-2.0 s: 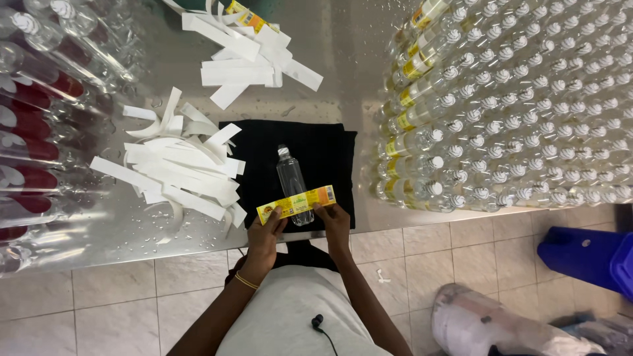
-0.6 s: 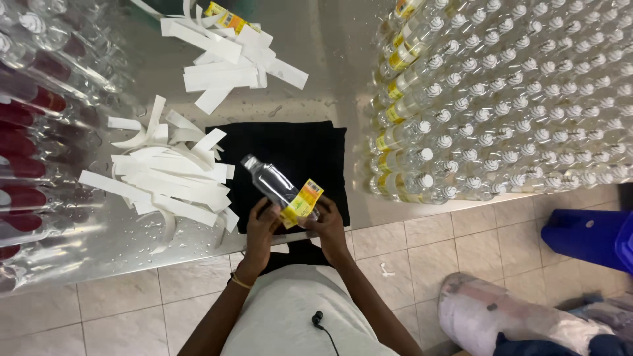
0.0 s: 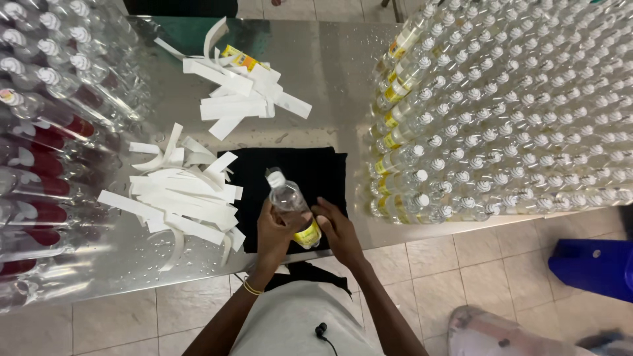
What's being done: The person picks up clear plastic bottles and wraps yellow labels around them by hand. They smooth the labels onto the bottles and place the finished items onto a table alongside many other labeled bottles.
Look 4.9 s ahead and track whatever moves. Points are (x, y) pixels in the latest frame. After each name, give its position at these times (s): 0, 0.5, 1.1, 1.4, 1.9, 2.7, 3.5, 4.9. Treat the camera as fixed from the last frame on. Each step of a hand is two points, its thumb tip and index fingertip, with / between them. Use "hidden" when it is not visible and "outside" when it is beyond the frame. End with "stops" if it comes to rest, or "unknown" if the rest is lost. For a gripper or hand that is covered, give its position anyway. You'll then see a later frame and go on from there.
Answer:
clear plastic bottle: (292, 208) (337, 197) (350, 165) (369, 146) hidden hidden hidden (384, 139)
yellow label: (307, 234) (309, 201) hidden hidden hidden hidden hidden hidden
clear plastic bottle: hidden hidden hidden hidden hidden (180, 115) (292, 212) (292, 212)
yellow label: hidden hidden hidden hidden hidden outside (255, 163) (275, 195)
left hand: (312, 216)/(287, 194) (328, 232)/(303, 196) (358, 177)/(349, 155) (370, 165)/(361, 136) (265, 145)/(259, 125) outside (231, 173)/(230, 161) (260, 183)/(253, 174)
right hand: (320, 217)/(314, 204) (330, 203)/(347, 189) (348, 209)/(367, 186) (364, 234)/(368, 219) (268, 202)/(265, 196) (172, 127)/(196, 97) (270, 185)/(276, 161) (295, 181)/(288, 180)

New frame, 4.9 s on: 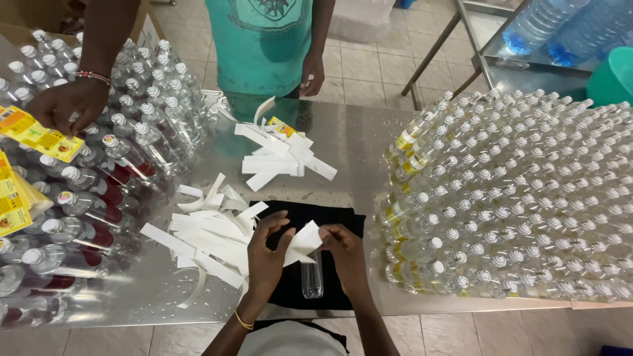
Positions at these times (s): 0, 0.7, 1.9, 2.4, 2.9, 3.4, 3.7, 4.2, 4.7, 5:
yellow label: (303, 243) (301, 259) (299, 229) (321, 247) (338, 256) (333, 261) (322, 267) (301, 281) (311, 275) (317, 272)
left hand: (291, 230)/(287, 222) (287, 229)/(296, 233) (301, 245)/(292, 229) (307, 238)/(305, 238) (325, 250)/(320, 249) (315, 257)/(308, 259) (303, 262)/(298, 264) (281, 275)/(272, 279) (291, 272)/(285, 270) (299, 269)/(293, 272)
right hand: (322, 233)/(316, 231) (307, 240)/(300, 234) (320, 246)/(313, 240) (337, 273)/(335, 262) (360, 265)/(354, 262) (361, 266)/(354, 263) (350, 270)/(343, 269) (329, 285)/(324, 282) (339, 279)/(333, 277) (343, 274)/(337, 273)

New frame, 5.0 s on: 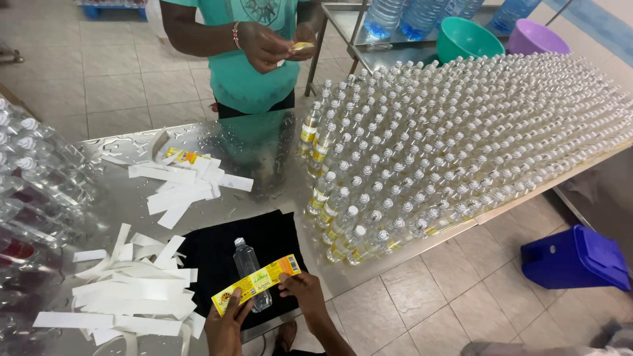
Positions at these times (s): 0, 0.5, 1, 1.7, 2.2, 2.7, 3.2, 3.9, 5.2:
clear plastic bottle: (251, 275) (251, 275) (251, 275) (251, 275) (251, 275) (251, 275) (251, 275) (237, 278) (293, 241)
yellow label: (256, 284) (259, 278) (258, 282) (256, 289) (256, 291) (257, 292) (258, 294) (265, 282) (282, 257)
left hand: (236, 288)/(232, 294) (241, 284)/(238, 288) (241, 290)/(239, 291) (242, 292)/(239, 297) (241, 296)/(237, 299) (242, 298)/(237, 303) (245, 297)/(241, 304) (242, 270)/(229, 267) (303, 261)/(291, 244)
right hand: (282, 275)/(277, 276) (284, 271)/(280, 273) (281, 274)/(278, 277) (272, 284)/(275, 291) (271, 285)/(274, 289) (272, 286)/(274, 289) (270, 290)/(273, 293) (268, 298)/(291, 264) (284, 250)/(292, 227)

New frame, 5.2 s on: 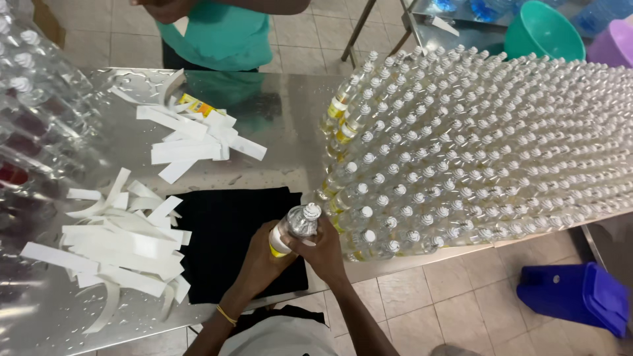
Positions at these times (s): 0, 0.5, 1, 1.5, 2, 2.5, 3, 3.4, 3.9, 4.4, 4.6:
clear plastic bottle: (296, 227) (302, 171) (333, 162) hidden hidden hidden hidden hidden hidden hidden hidden
yellow label: (280, 242) (296, 180) (326, 170) hidden hidden hidden hidden hidden hidden hidden hidden
clear plastic bottle: hidden hidden hidden hidden (8, 144) (123, 176) (248, 246) stops
yellow label: hidden hidden hidden hidden outside outside (145, 191) (206, 207) (220, 236) (226, 245) (218, 241)
left hand: (302, 250)/(293, 228) (308, 184)/(302, 165) (325, 180)/(330, 147) (102, 228)/(105, 214) outside outside (99, 191)/(97, 182) (197, 214)/(195, 204) (207, 226)/(204, 220) (213, 227)/(221, 215) (192, 222)/(200, 221)
right hand: (284, 238)/(297, 213) (306, 271)/(311, 249) (318, 282)/(315, 274) (208, 247)/(206, 242) (16, 154)/(17, 117) (138, 171)/(150, 158) (239, 232)/(253, 211) (206, 220)/(208, 196) (216, 228)/(216, 210) (225, 223)/(225, 214) (242, 218)/(238, 215)

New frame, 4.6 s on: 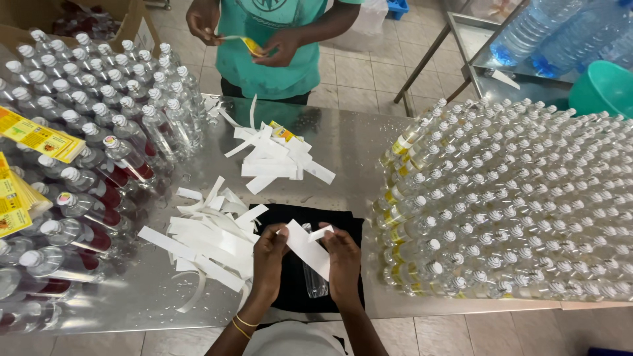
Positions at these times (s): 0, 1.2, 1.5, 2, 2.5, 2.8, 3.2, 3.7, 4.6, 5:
yellow label: (309, 249) (253, 238) (245, 248) (257, 224) (307, 217) (288, 219) (305, 244) (319, 254) (314, 275) (315, 276)
left hand: (286, 230)/(290, 231) (264, 258)/(254, 238) (237, 243)/(246, 252) (182, 233)/(194, 236) (246, 245)/(224, 217) (300, 253)/(271, 222) (289, 249)/(283, 240) (299, 255)/(298, 255) (297, 277)/(292, 280) (297, 278)/(294, 281)
right hand: (327, 233)/(323, 230) (260, 244)/(254, 240) (247, 243)/(245, 240) (297, 229)/(291, 228) (331, 224)/(329, 223) (302, 248)/(300, 232) (329, 276)/(319, 275) (341, 257)/(338, 256) (333, 271)/(331, 273) (335, 271)/(332, 273)

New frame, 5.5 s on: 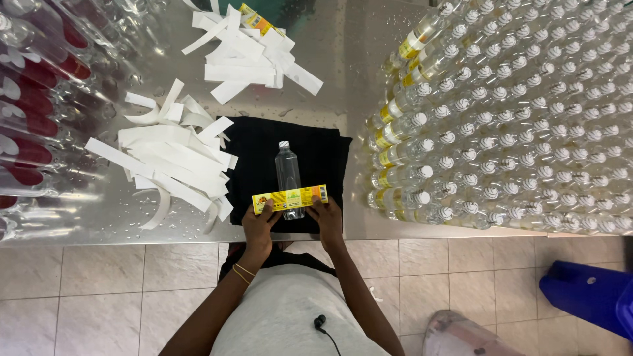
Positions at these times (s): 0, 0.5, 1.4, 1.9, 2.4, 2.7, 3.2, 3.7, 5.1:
clear plastic bottle: (289, 180) (289, 180) (264, 178) (292, 176) (313, 182) (333, 137) (388, 99) hidden hidden
yellow label: (290, 199) (291, 200) (284, 201) (257, 182) (287, 188) (333, 148) (377, 108) hidden hidden
left hand: (272, 200)/(268, 203) (276, 199)/(272, 202) (274, 178)/(261, 165) (294, 194)/(275, 135) (301, 202)/(297, 171) (337, 152)/(334, 126) (382, 123)/(386, 81) (189, 144)/(196, 118) (103, 94)/(88, 75)
right hand: (313, 195)/(312, 198) (307, 198)/(310, 199) (279, 206)/(293, 181) (281, 177)/(300, 154) (299, 190)/(325, 163) (340, 202)/(367, 180) (364, 253)/(370, 244) (217, 144)/(219, 144) (278, 172)/(293, 157)

